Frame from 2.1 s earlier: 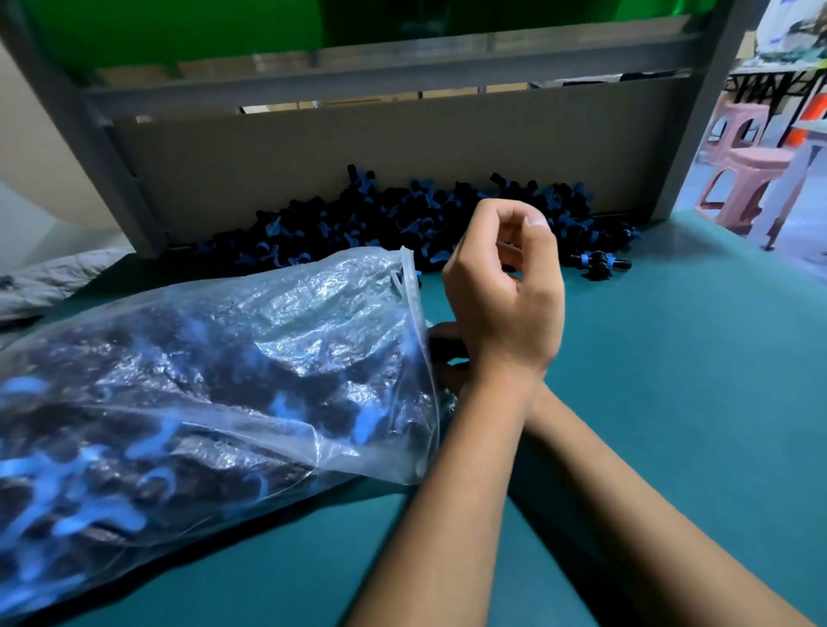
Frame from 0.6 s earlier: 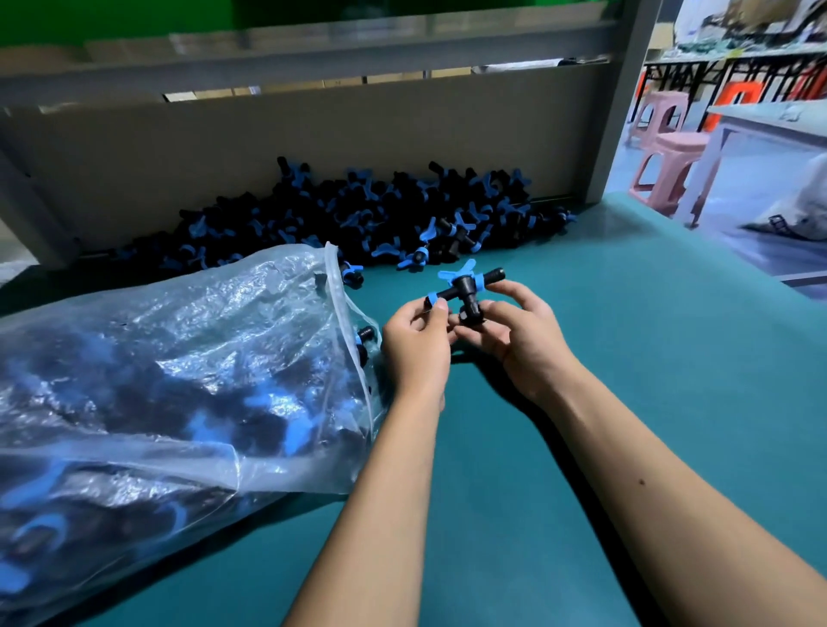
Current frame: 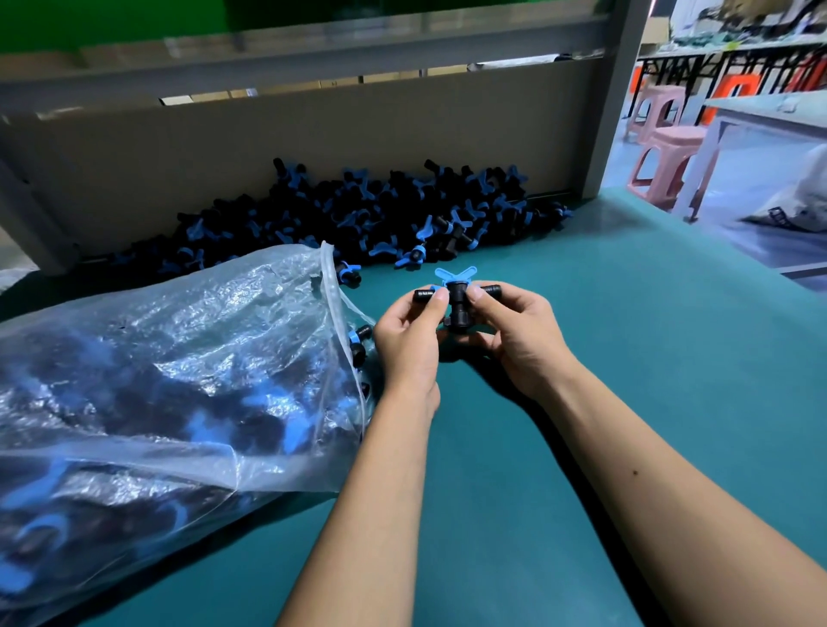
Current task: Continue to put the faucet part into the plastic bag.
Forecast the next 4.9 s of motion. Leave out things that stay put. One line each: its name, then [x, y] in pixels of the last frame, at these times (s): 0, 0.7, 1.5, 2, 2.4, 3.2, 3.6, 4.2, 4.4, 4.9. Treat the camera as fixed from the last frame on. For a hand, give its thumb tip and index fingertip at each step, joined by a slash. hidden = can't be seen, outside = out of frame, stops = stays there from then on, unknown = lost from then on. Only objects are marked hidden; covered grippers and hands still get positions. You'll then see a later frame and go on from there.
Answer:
clear plastic bag of faucet parts: [174, 407] [174, 407] [174, 407] [174, 407] [174, 407] [174, 407] [153, 420] [174, 408] stops
black faucet valve with blue handle: [457, 299] [454, 297] [448, 286] [487, 275] [462, 284] hidden hidden hidden hidden hidden
black faucet valve with blue handle: [349, 274] [349, 274] [349, 274] [349, 274] [349, 274] hidden hidden [416, 301] [449, 296] [458, 310]
left hand: [444, 295]/[444, 296] [447, 295]/[445, 294] [428, 289]/[419, 300] [405, 290]/[421, 297] [420, 258]/[434, 265] [407, 291]/[420, 296] [351, 308]/[352, 300] [382, 305]/[391, 296] [408, 293]/[419, 304] [445, 309]/[433, 307]
right hand: [465, 293]/[456, 300] [463, 293]/[459, 295] [444, 308]/[467, 298] [499, 289]/[484, 295] [466, 298]/[460, 311] [414, 322]/[413, 325] [361, 297]/[345, 271] [434, 304]/[451, 313] [466, 299]/[486, 294] [472, 306]/[475, 298]

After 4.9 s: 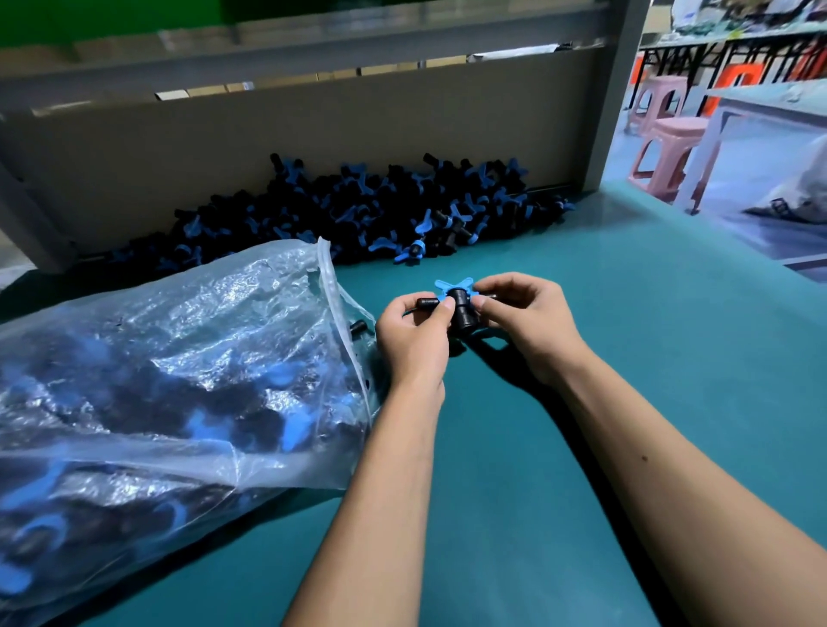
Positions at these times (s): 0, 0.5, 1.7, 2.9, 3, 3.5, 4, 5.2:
clear plastic bag of faucet parts: [177, 403] [177, 403] [120, 432] [154, 436] [161, 431] stops
black faucet valve with blue handle: hidden hidden hidden hidden hidden [442, 274] [455, 298] [433, 313]
left hand: [445, 305]/[433, 302] [445, 300]/[437, 300] [432, 185]/[433, 208] [352, 263]/[351, 301] [346, 267]/[349, 299] [338, 253]/[342, 283] [423, 279]/[417, 295] [420, 318]/[410, 298]
right hand: [473, 301]/[476, 293] [469, 301]/[470, 294] [396, 309]/[392, 328] [419, 287]/[407, 254] [429, 281]/[395, 241] [440, 290]/[453, 283] [455, 319]/[457, 295] [441, 317]/[451, 298]

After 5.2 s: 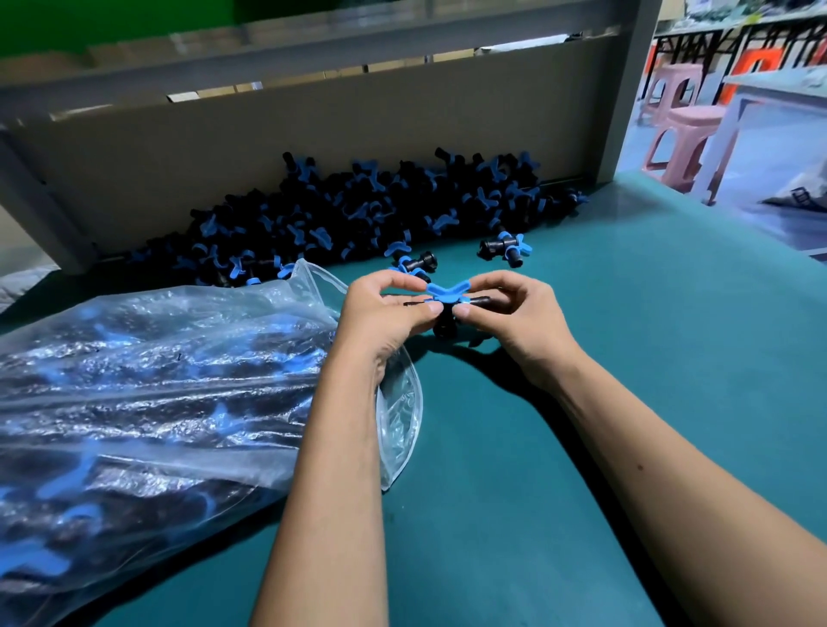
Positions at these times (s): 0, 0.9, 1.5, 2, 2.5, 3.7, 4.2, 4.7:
clear plastic bag of faucet parts: [184, 424] [184, 424] [184, 424] [174, 429] [163, 424] [188, 417] stops
black faucet valve with blue handle: [447, 308] [474, 257] [465, 269] [398, 320] hidden hidden hidden hidden
black faucet valve with blue handle: [413, 265] [413, 265] [413, 265] [413, 265] [413, 265] [446, 296] [456, 281] [461, 283]
left hand: [435, 313]/[424, 293] [440, 287]/[414, 273] [410, 349]/[399, 314] [357, 253]/[379, 226] [382, 256]/[400, 253] [444, 297]/[432, 286] [430, 280]/[421, 275] [431, 282]/[429, 277]
right hand: [456, 311]/[465, 292] [489, 273]/[474, 279] [465, 290]/[474, 287] [388, 333]/[400, 314] [377, 336]/[365, 341] [463, 303]/[464, 296] [486, 285]/[486, 282] [494, 279]/[496, 279]

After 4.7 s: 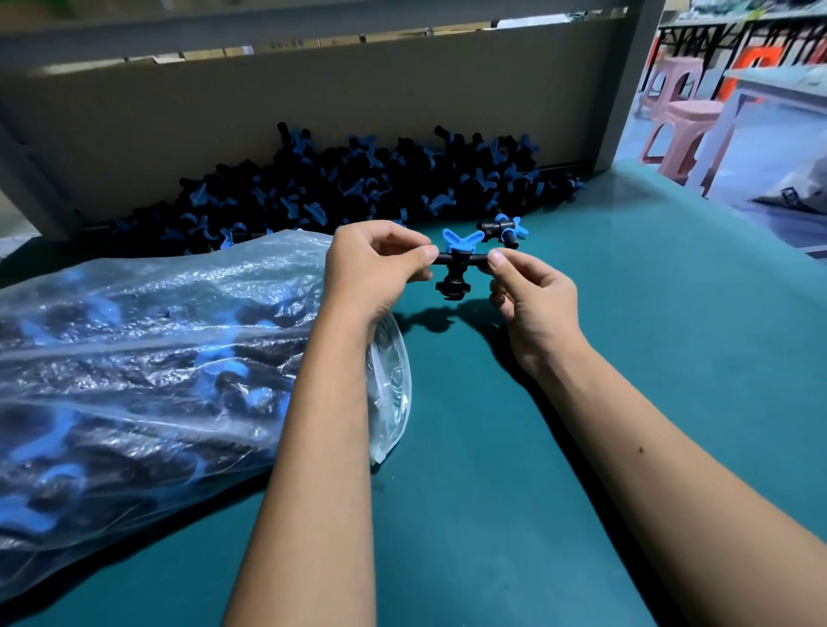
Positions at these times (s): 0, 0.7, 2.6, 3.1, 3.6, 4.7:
clear plastic bag of faucet parts: [181, 385] [181, 385] [158, 396] [168, 376] [180, 393] [180, 393]
black faucet valve with blue handle: [504, 230] [504, 230] [504, 230] [504, 230] hidden [447, 283]
left hand: [428, 259]/[426, 253] [451, 218]/[421, 230] [378, 236]/[412, 213] [360, 205]/[411, 164] [409, 266]/[431, 263] [439, 282]/[425, 278]
right hand: [491, 258]/[492, 259] [482, 259]/[476, 266] [371, 291]/[358, 295] unknown

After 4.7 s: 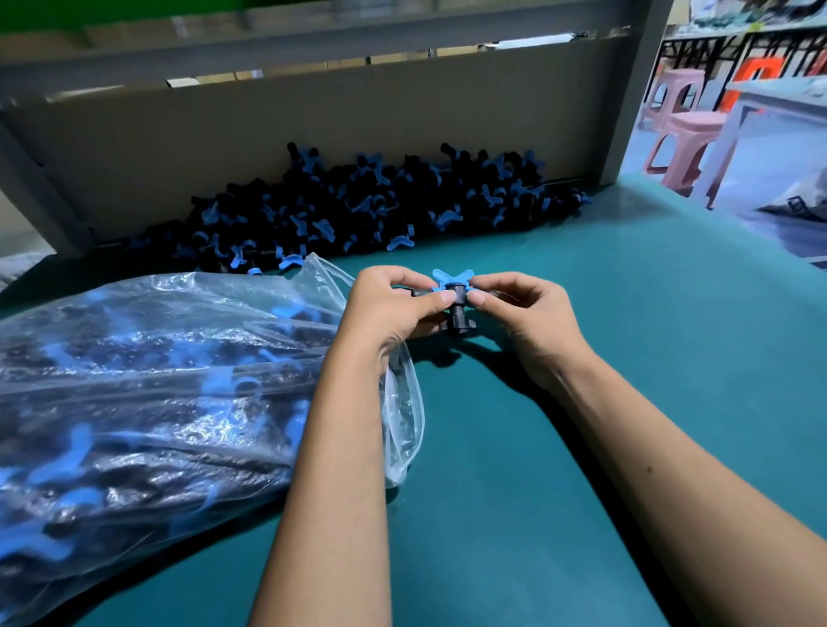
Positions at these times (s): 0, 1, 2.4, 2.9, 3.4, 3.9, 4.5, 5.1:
clear plastic bag of faucet parts: [191, 414] [191, 414] [191, 414] [163, 411] [160, 424] [183, 419] stops
black faucet valve with blue handle: [455, 299] [466, 287] [497, 248] hidden hidden hidden hidden hidden
bunch of black and blue faucet valves: hidden hidden hidden hidden hidden hidden [393, 201] [449, 246]
left hand: [448, 300]/[433, 295] [448, 298]/[435, 290] [359, 318]/[424, 299] [389, 256]/[463, 197] [371, 290]/[413, 256] [341, 315]/[370, 287] stops
right hand: [468, 301]/[473, 290] [499, 275]/[507, 273] [509, 267]/[505, 269] [355, 349]/[362, 349] [372, 345]/[369, 345] [363, 286]/[369, 217] [354, 251]/[346, 193] [393, 279]/[399, 251]

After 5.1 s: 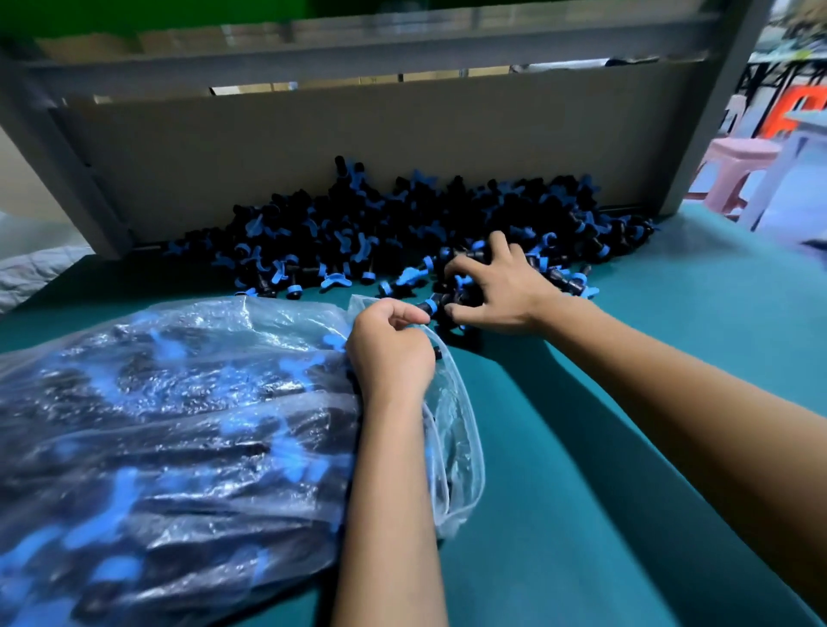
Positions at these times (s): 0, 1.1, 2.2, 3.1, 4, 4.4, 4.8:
clear plastic bag of faucet parts: [213, 459] [213, 459] [213, 459] [213, 459] [193, 473] [202, 465] [204, 462]
black faucet valve with blue handle: hidden [510, 334] [524, 327] [578, 317] hidden hidden hidden
bunch of black and blue faucet valves: [510, 278] [554, 294] stops
left hand: [396, 354]/[427, 321] [487, 341]/[487, 344] [491, 310]/[485, 312] [510, 363]/[486, 332] [460, 322]/[535, 300] [438, 312]/[489, 294] [439, 322]/[473, 301]
right hand: [447, 310]/[452, 278] [543, 321]/[546, 330] [560, 309]/[560, 331] [567, 320]/[555, 323] unknown

